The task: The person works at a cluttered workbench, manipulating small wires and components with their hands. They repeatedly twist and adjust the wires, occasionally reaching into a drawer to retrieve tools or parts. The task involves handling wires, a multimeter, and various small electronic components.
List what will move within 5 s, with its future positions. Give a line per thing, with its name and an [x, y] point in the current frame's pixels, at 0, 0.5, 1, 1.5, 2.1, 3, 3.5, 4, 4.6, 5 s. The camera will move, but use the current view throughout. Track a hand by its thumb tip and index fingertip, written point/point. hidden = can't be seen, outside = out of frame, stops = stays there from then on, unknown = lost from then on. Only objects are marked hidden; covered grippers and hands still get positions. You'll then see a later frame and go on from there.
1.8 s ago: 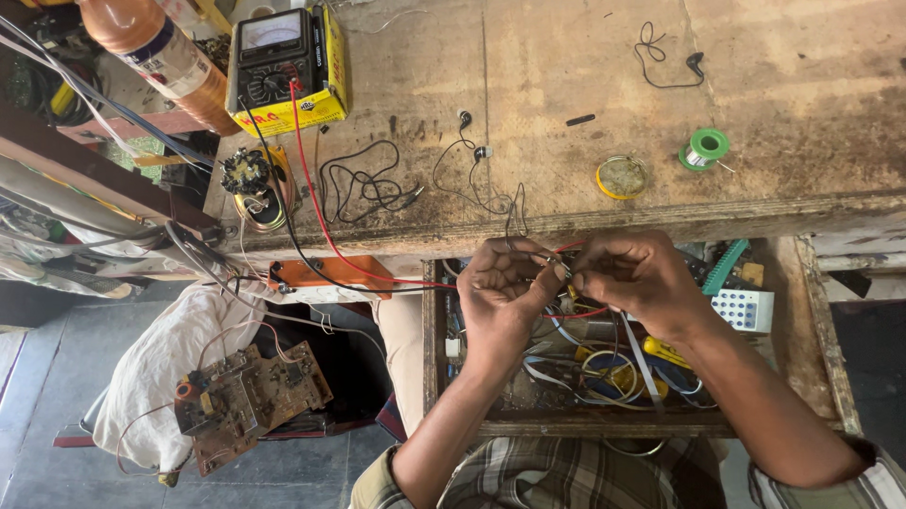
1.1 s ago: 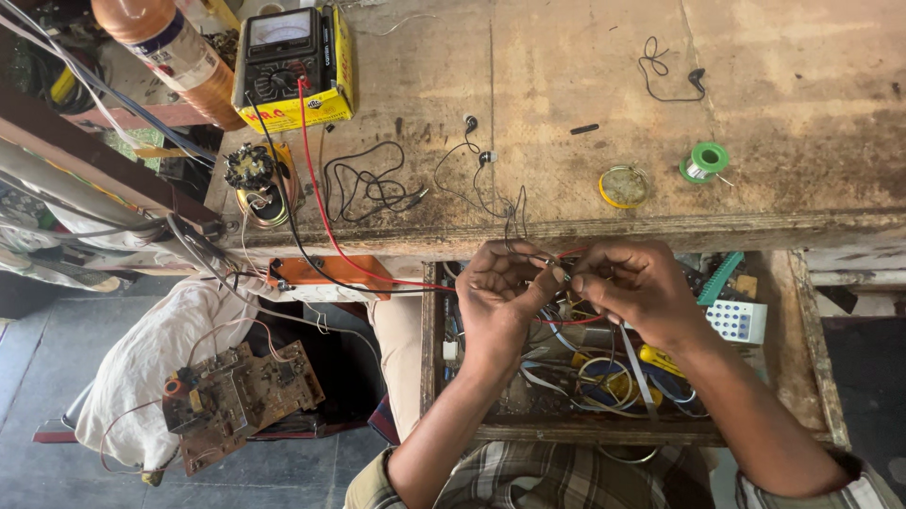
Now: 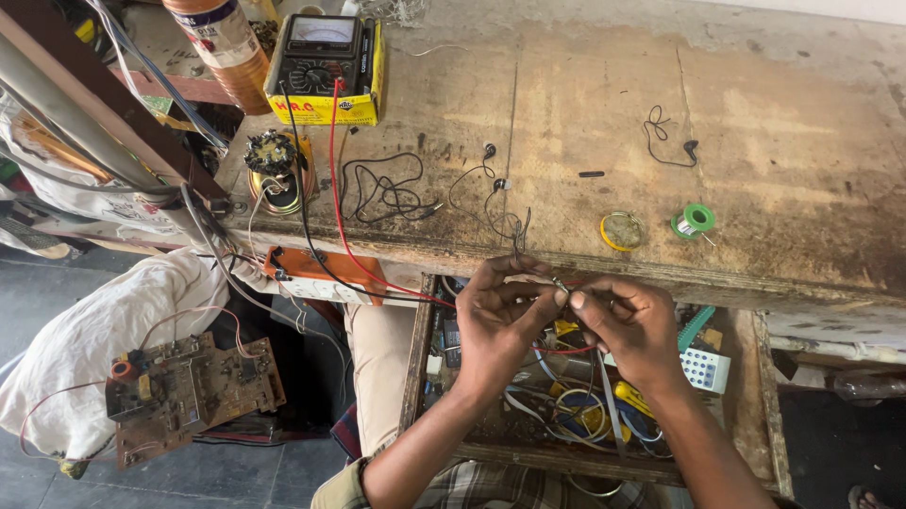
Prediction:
left hand: [554, 295]/[533, 264] [561, 299]/[558, 295] [552, 293]/[551, 287] [550, 293]/[546, 279] [561, 309]/[557, 282] [573, 323]/[556, 311] [568, 327]/[530, 317] [568, 316]/[529, 316] stops
right hand: [579, 301]/[573, 300] [584, 297]/[579, 295] [571, 302]/[566, 299] [571, 304]/[565, 297] [584, 298]/[575, 287] [595, 302]/[596, 269] [592, 308]/[600, 279] [586, 297]/[597, 258] [590, 301]/[610, 261] [585, 299]/[603, 266]

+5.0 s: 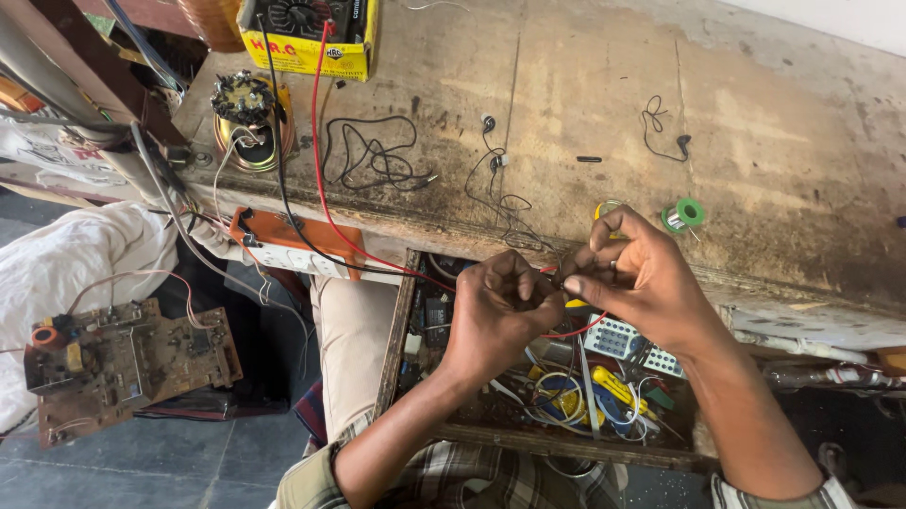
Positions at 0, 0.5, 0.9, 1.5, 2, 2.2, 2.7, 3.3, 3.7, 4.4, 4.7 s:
small black plastic casing piece: [589, 158] [589, 158] [589, 158] [593, 161] [591, 167] [602, 161] [587, 215] [567, 289] [563, 282] [556, 278] [555, 275]
left hand: [555, 296]/[525, 300] [558, 296]/[526, 299] [559, 293]/[535, 300] [557, 282]/[533, 274] [549, 281]/[535, 256] [548, 278]/[539, 253] [547, 275]/[541, 258] stops
right hand: [573, 286]/[594, 253] [576, 283]/[596, 255] [573, 281]/[611, 256] [604, 172]/[601, 160] [602, 171]/[606, 161] [610, 171]/[609, 157] [623, 270]/[619, 251] [595, 294]/[598, 278] [571, 295]/[582, 280] [563, 297]/[567, 275] [566, 296]/[566, 275]

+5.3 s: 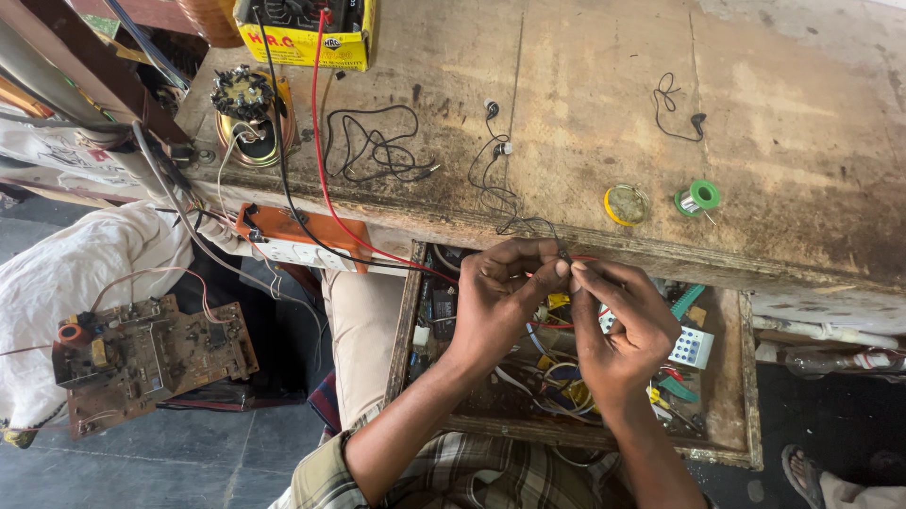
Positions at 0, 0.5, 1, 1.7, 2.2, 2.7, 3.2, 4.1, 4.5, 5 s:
small black plastic casing piece: [568, 262] [567, 263] [568, 265] [570, 264] [568, 266] [564, 270] [568, 268] [588, 273] [596, 279] [604, 284]
left hand: [560, 268]/[560, 251] [558, 268]/[557, 250] [559, 268]/[560, 253] [564, 269]/[560, 256] [560, 266]/[559, 255] [544, 255]/[548, 248] [544, 251]/[547, 253] [561, 270]/[568, 256] [584, 290]/[588, 271] [595, 296]/[600, 287]
right hand: [580, 281]/[579, 263] [576, 281]/[580, 264] [582, 286]/[581, 267] [585, 290]/[580, 268] [583, 288]/[577, 269] [574, 291]/[597, 258] [577, 279]/[591, 256] [603, 271]/[610, 258] [615, 281]/[622, 271] [619, 293]/[628, 277]

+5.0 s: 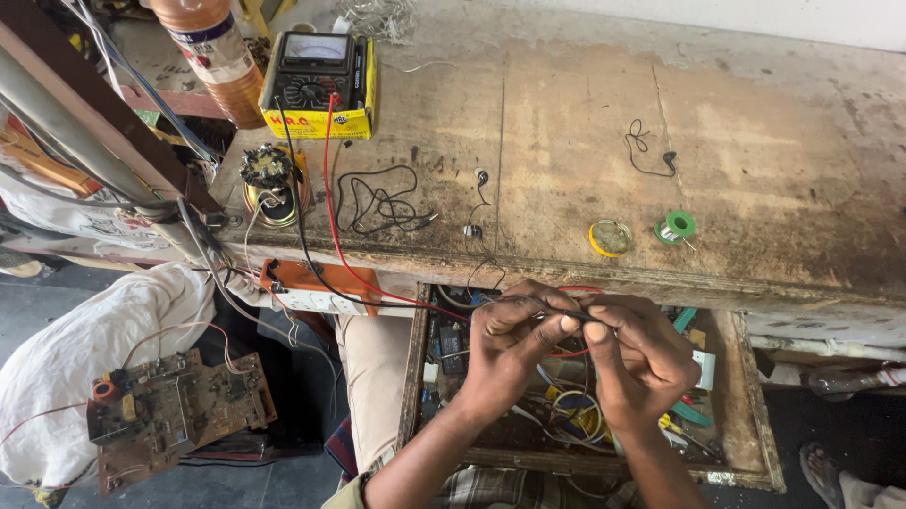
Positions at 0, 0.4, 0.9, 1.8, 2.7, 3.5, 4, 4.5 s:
small black plastic casing piece: [580, 317] [580, 325] [584, 331] [577, 324] [578, 321] [583, 336] stops
left hand: [573, 328]/[577, 320] [575, 333]/[580, 321] [577, 338]/[583, 327] [571, 330]/[577, 323] [567, 324]/[573, 319] [585, 348]/[590, 335] [579, 337]/[586, 322] [580, 336]/[585, 328]
right hand: [595, 324]/[601, 309] [587, 331]/[595, 312] [595, 327]/[604, 317] [587, 325]/[595, 319] [595, 327]/[598, 320] [598, 349]/[610, 333] [606, 332]/[609, 326] [600, 330]/[606, 322]

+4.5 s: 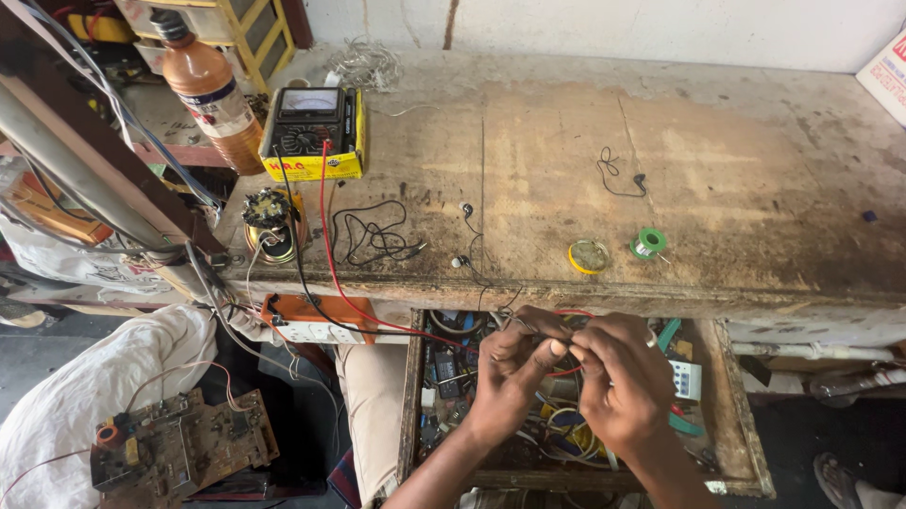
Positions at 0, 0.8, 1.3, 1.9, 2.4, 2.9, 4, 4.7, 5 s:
black wired earphones with inline module: [487, 288] [482, 290] [482, 269] [497, 257] [496, 270] [505, 258] [508, 241] stops
small black plastic casing piece: [565, 341] [572, 341] [559, 327] hidden hidden [556, 274] [549, 272] stops
left hand: [561, 345]/[565, 338] [567, 350]/[565, 340] [549, 336]/[551, 325] [555, 320]/[546, 316] [586, 284]/[570, 260] [575, 289]/[559, 256] [522, 266]/[532, 266] [532, 280]/[536, 267] [532, 279]/[535, 269]
right hand: [578, 338]/[582, 330] [580, 340]/[583, 332] [565, 336]/[558, 323] [555, 330]/[546, 326] [550, 325]/[546, 313] [557, 294]/[554, 281] [565, 285]/[567, 269] [565, 288]/[569, 273] [563, 292]/[569, 276]

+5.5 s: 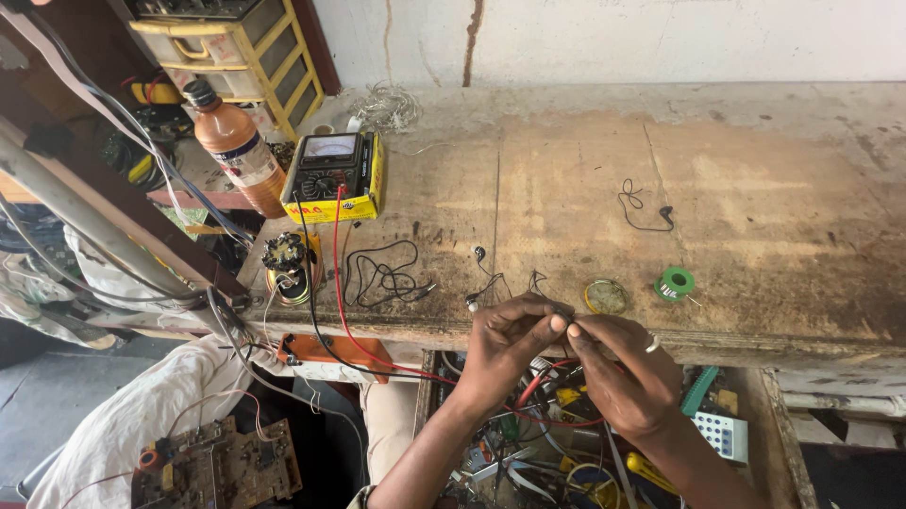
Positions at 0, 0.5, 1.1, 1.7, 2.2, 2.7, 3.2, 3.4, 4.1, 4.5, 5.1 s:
black wired earphones with inline module: [529, 283] [549, 285] [566, 299] [532, 297] [527, 291] [526, 285] [566, 301] [568, 298] [558, 296] [552, 303] [528, 285]
left hand: [557, 322]/[564, 317] [559, 330]/[567, 320] [564, 337]/[573, 325] [563, 341]/[570, 324] [564, 335]/[569, 321] [566, 332]/[571, 319] [570, 334]/[572, 322] [569, 330]/[575, 319] [586, 336]/[554, 329] [580, 343]/[549, 342] [553, 312]/[544, 326]
right hand: [584, 342]/[572, 324] [584, 333]/[583, 309] [589, 336]/[590, 317] [593, 326]/[587, 321] [583, 333]/[583, 319] [585, 335]/[587, 324] [593, 340]/[583, 326] [594, 335]/[586, 331] [587, 334]/[572, 327] [574, 332]/[571, 341] [582, 326]/[573, 330]

